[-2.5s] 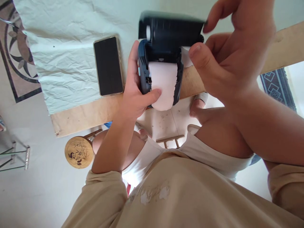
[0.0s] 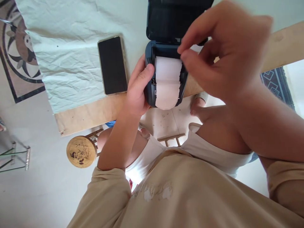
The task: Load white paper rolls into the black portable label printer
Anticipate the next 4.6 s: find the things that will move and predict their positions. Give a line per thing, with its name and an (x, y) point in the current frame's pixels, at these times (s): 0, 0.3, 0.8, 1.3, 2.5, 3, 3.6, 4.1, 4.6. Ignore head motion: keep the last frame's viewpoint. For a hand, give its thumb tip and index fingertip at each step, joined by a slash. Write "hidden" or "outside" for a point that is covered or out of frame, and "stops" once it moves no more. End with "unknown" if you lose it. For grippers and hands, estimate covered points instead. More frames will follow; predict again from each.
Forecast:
black portable label printer: (167, 60) (162, 66) (163, 67) (164, 61) (165, 67) (165, 67) (164, 77) (164, 67) (167, 65)
white paper roll with wide black core: (197, 47) (197, 47) (197, 47) (197, 47) (209, 47) (225, 41) (167, 47) (165, 62) (165, 65)
white paper roll with narrow core: (168, 70) (169, 72) (253, 24) (237, 25) hidden hidden (239, 28) stops
left hand: (148, 61)/(161, 59) (145, 67)/(161, 65) (148, 57)/(159, 58) (139, 56)/(157, 51) (149, 53)/(159, 57) (152, 53)/(160, 58) (149, 50)/(163, 60) (143, 51)/(161, 60) (150, 60)/(164, 56)
right hand: (187, 51)/(180, 43) (173, 78)/(168, 61) (260, 8)/(235, 17) (223, 48)/(235, 13) (215, 44)/(218, 14) (212, 47)/(224, 6) (173, 64)/(157, 26) (173, 67)/(161, 61) (181, 61)/(167, 46)

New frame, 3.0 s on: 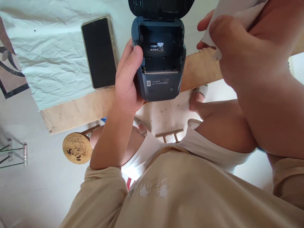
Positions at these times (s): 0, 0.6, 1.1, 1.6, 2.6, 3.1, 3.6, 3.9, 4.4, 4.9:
black portable label printer: (159, 53) (157, 66) (157, 52) (161, 50) (157, 48) (157, 47) (160, 46) (162, 49) (161, 58) (163, 60)
white paper roll with wide black core: (235, 16) (162, 27) (159, 48) (160, 51) (158, 64) (160, 59) (161, 62) (163, 73) (162, 91) (162, 92)
left hand: (141, 32)/(152, 40) (136, 27)/(156, 42) (130, 30)/(154, 43) (139, 42)/(158, 40) (148, 78)/(139, 33) (150, 88)/(135, 27) (155, 94)/(137, 28) (156, 88)/(136, 26) (150, 69)/(149, 36) (151, 69)/(155, 42)
right hand: (217, 25)/outside (169, 51)/outside (169, 54)/(155, 47) (178, 46)/(162, 27) (177, 74)/(166, 64) (179, 76)/(165, 63) unknown

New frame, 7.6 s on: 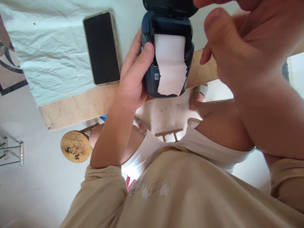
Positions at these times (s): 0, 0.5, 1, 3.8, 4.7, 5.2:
black portable label printer: (167, 51) (167, 50) (166, 50) (166, 47) (167, 36) (167, 38)
white paper roll with wide black core: (170, 51) (178, 65) (237, 13) (208, 28) stops
white paper roll with narrow core: (253, 5) (253, 5) hidden (172, 35) (159, 54) (161, 61)
right hand: (210, 11)/(198, 4) (179, 74)/(177, 54) outside/(236, 7) (188, 44)/outside (164, 80)/(163, 80) (178, 71)/(163, 61)

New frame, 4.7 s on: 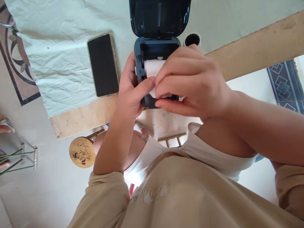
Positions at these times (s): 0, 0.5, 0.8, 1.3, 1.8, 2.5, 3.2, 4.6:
black portable label printer: (157, 57) (157, 58) (161, 61) (158, 64) (158, 66) (160, 67) (157, 66) (159, 63)
white paper roll with narrow core: (153, 70) (156, 75) (163, 76) (162, 87) (164, 94) (160, 101) (158, 97) (163, 69)
left hand: (156, 69)/(153, 59) (148, 70)/(149, 51) (158, 87)/(145, 42) (161, 88)/(141, 38) (154, 85)/(141, 42) (146, 76)/(153, 49) (112, 43)/(150, 47) (130, 52)/(151, 47)
right hand: (155, 97)/(157, 93) (171, 85)/(156, 77) unknown

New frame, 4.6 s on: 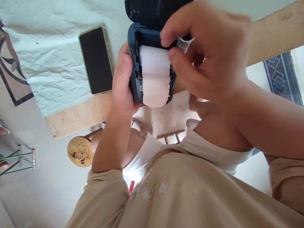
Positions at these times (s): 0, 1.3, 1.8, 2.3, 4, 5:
black portable label printer: (152, 57) (147, 58) (146, 59) (143, 54) (149, 60) (149, 57)
white paper roll with wide black core: (185, 42) (185, 42) (185, 42) (185, 42) hidden (150, 57)
white paper roll with narrow core: (155, 62) hidden hidden (244, 3) stops
left hand: (121, 45)/(143, 40) (116, 44)/(144, 52) (116, 37)/(144, 44) (117, 45)/(139, 48) (129, 48)/(139, 46) (126, 51)/(138, 43)

